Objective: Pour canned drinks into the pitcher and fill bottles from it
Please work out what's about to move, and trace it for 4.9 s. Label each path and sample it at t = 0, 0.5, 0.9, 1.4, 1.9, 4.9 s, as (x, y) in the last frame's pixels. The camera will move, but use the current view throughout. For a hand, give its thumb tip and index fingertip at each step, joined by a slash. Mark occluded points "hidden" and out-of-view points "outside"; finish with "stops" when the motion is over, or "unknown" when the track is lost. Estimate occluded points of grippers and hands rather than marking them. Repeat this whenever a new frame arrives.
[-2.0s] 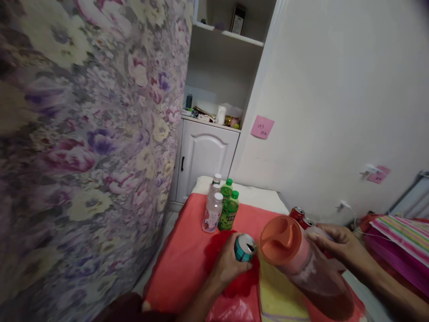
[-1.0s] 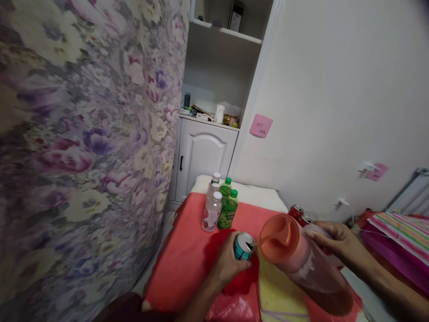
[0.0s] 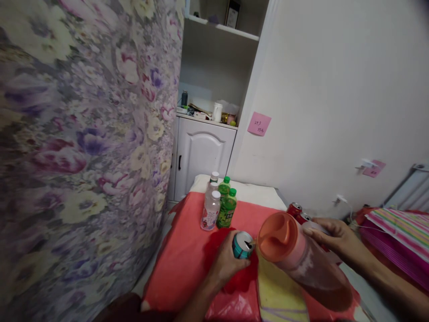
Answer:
teal-green drink can: (242, 246) (242, 247) (242, 247) (242, 247) (242, 247) (235, 240)
left hand: (248, 264)/(245, 238) (247, 265)/(245, 238) (247, 264)/(245, 238) (248, 265)/(246, 238) (248, 265)/(245, 238) (243, 255)/(237, 228)

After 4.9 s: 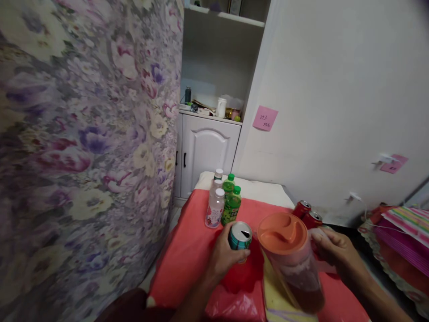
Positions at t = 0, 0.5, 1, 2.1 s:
teal-green drink can: (239, 239) (239, 236) (240, 238) (248, 250)
left hand: (247, 255)/(242, 227) (246, 248)/(239, 224) (248, 248)/(238, 225) (255, 265)/(247, 235)

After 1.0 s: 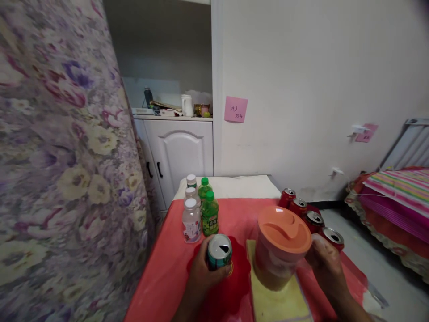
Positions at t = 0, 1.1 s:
teal-green drink can: (219, 254) (225, 270)
left hand: (227, 266)/(217, 238) (233, 290)/(224, 251)
right hand: (311, 239)/(308, 249) (236, 315)/(242, 269)

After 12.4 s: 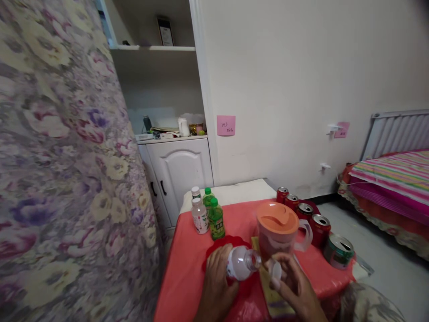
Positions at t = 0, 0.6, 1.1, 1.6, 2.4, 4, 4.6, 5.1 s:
clear plastic bottle with pink label: (239, 264) (227, 252) (226, 250) (216, 248) (223, 250) (229, 253) stops
white bottle cap: (276, 271) (315, 271) (312, 271) (312, 272) (311, 273) (312, 277) stops
left hand: (230, 277)/(230, 250) (235, 260)/(222, 240) (233, 258)/(221, 240) (223, 253)/(211, 238) (229, 256)/(218, 240) (234, 262)/(221, 241) (233, 260)/(219, 238) (236, 262)/(224, 238)
right hand: (273, 279)/(271, 262) (311, 275)/(312, 265) (310, 276)/(309, 263) (312, 277)/(309, 265) (312, 278)/(309, 265) (305, 227)/(307, 245) stops

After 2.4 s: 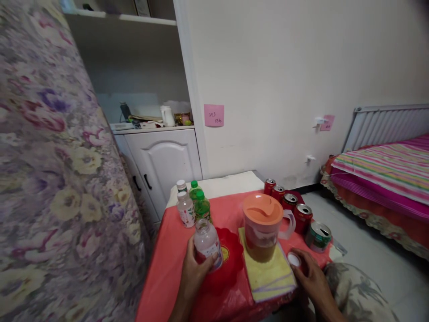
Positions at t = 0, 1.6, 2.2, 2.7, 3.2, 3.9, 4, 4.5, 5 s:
clear pitcher with orange lid: (262, 227) (262, 229) (263, 229) (263, 229) (256, 229) (254, 232) (255, 235) (252, 237) (253, 232)
clear plastic bottle with pink label: (208, 245) (215, 247) (215, 247) (217, 248) (216, 247) (214, 251) (215, 252) stops
left hand: (214, 251)/(204, 235) (220, 256)/(207, 235) (219, 254)/(205, 233) (222, 256)/(210, 232) (222, 257)/(212, 234) (220, 262)/(211, 236) (220, 265)/(211, 238) (222, 267)/(214, 239) (221, 269)/(213, 240)
right hand: (293, 264)/(292, 252) (289, 218)/(290, 235) (288, 221)/(289, 236) (289, 220)/(291, 235) (280, 215)/(286, 230) (272, 208)/(282, 220) (271, 208)/(283, 220) (260, 205)/(274, 215) (255, 200)/(268, 208)

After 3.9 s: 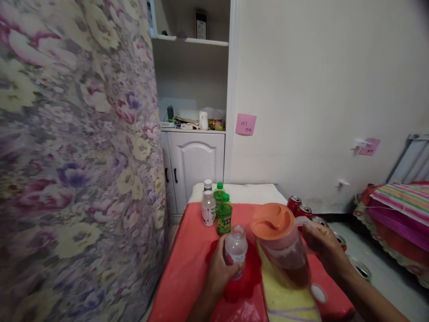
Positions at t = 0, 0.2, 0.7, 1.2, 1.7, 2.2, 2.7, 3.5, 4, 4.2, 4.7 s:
clear pitcher with orange lid: (281, 243) (283, 246) (286, 245) (288, 239) (290, 237) (290, 236) (292, 235) (294, 234) stops
left hand: (240, 264)/(233, 236) (240, 267)/(233, 238) (242, 270)/(236, 240) (241, 271)/(236, 240) (241, 272)/(236, 241) (242, 272)/(236, 241) (242, 272)/(237, 242) stops
right hand: (305, 224)/(314, 239) (304, 222)/(315, 239) (295, 216)/(309, 230) (291, 210)/(302, 221) (288, 208)/(305, 219) (288, 207)/(306, 218) (290, 205)/(309, 216) (291, 203)/(311, 214) stops

